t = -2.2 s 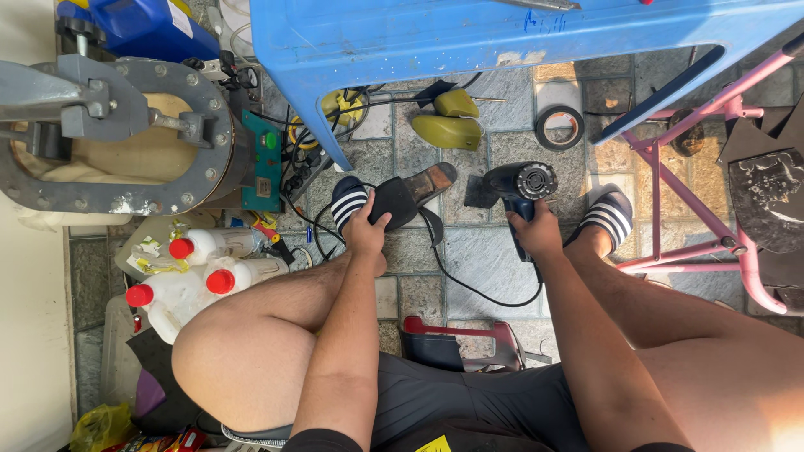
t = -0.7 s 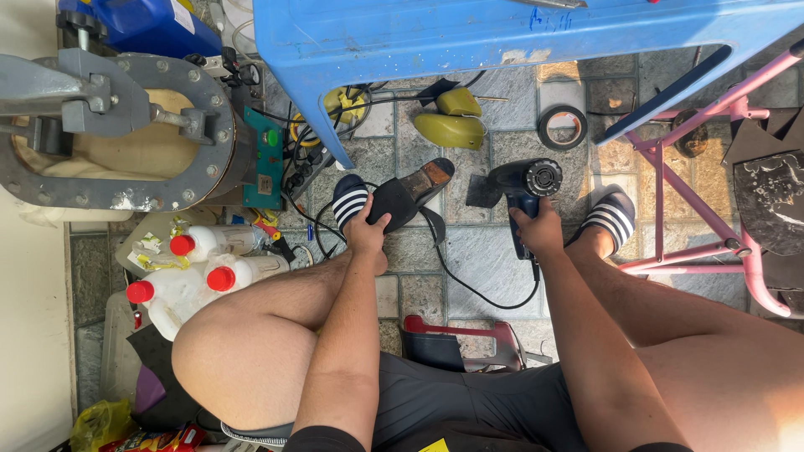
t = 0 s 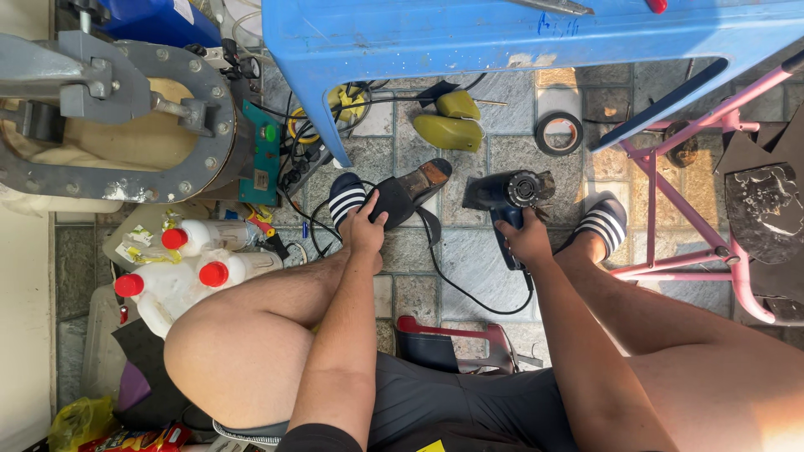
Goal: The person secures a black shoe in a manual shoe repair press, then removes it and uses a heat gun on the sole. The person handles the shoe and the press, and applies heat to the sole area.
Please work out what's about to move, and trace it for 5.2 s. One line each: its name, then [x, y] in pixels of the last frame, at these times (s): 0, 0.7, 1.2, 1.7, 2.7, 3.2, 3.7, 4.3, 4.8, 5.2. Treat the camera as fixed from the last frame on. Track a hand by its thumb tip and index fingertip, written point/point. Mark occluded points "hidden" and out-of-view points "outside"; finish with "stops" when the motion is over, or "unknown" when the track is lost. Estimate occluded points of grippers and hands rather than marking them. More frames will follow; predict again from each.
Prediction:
dark blue heat gun: [506, 196] [521, 198] [515, 202] [491, 206] [517, 208] [503, 208] [504, 198] [517, 208] [523, 194] [504, 194]
left hand: [386, 215]/[378, 192] [400, 231]/[377, 195] [394, 229]/[369, 186] [398, 237]/[374, 192] [402, 236]/[380, 191] stops
right hand: [498, 224]/[511, 222] [509, 225]/[523, 225] [503, 230]/[523, 223] [485, 233]/[500, 229] [510, 237]/[527, 223] [496, 239]/[511, 223] [495, 223]/[512, 218] [510, 238]/[528, 223] [510, 219]/[528, 211] [496, 221]/[512, 216]

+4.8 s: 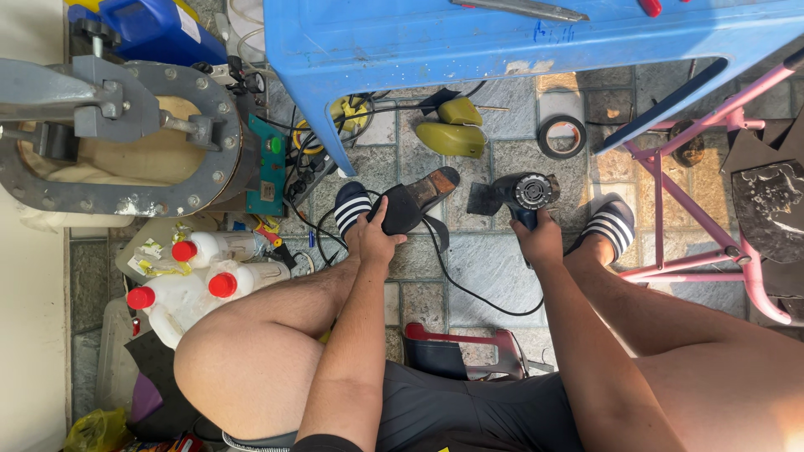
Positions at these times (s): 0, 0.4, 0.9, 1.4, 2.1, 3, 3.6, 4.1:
dark blue heat gun: [525, 196] [506, 196] [516, 208] [533, 192] [502, 204] [506, 208] [532, 193] [503, 195]
right hand: [512, 222]/[531, 214] [499, 223]/[514, 218] [511, 239]/[528, 225] [519, 216]/[540, 213] [494, 230]/[511, 220] [497, 237]/[511, 229] [519, 219]/[533, 217] [492, 219]/[506, 215]

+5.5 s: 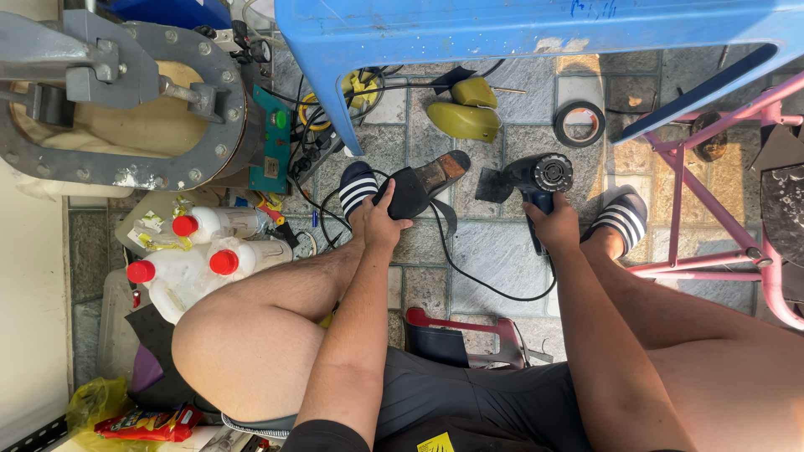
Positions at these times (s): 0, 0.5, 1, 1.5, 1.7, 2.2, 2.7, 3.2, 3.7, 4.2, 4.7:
dark blue heat gun: [538, 180] [512, 177] [505, 187] [522, 195] [539, 191] [543, 179] [516, 173] [522, 184] [539, 173] [512, 181] [534, 182]
right hand: [525, 205]/[541, 205] [501, 203]/[520, 193] [497, 216]/[511, 211] [516, 224]/[531, 205] [528, 221]/[544, 217] [528, 205]/[544, 208] [502, 199]/[519, 193] [512, 213]/[529, 210] [524, 199]/[540, 201] [502, 208]/[519, 201] [523, 212]/[542, 200]

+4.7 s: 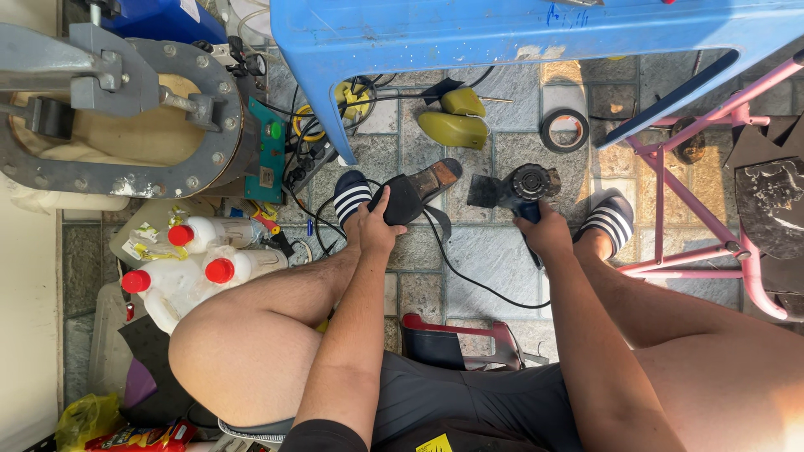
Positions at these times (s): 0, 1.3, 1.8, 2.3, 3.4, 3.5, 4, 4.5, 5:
dark blue heat gun: [525, 190] [508, 172] [498, 170] [506, 173] [503, 170] [505, 166] [492, 175] [507, 167] [493, 178]
right hand: [515, 219]/[533, 207] [502, 202]/[519, 197] [495, 201]/[505, 197] [503, 208]/[518, 197] [499, 201]/[515, 193] [498, 197]/[515, 191] [491, 211]/[502, 196] [500, 198]/[519, 188] [494, 214]/[504, 201]

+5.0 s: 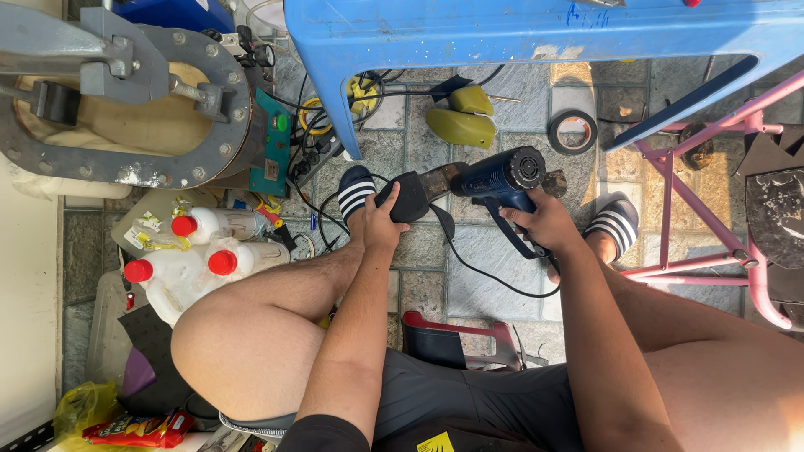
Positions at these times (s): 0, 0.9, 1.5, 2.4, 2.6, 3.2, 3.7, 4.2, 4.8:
dark blue heat gun: [502, 178] [504, 184] [504, 168] [507, 179] [515, 173] [514, 171] [521, 169] [504, 171] [515, 179]

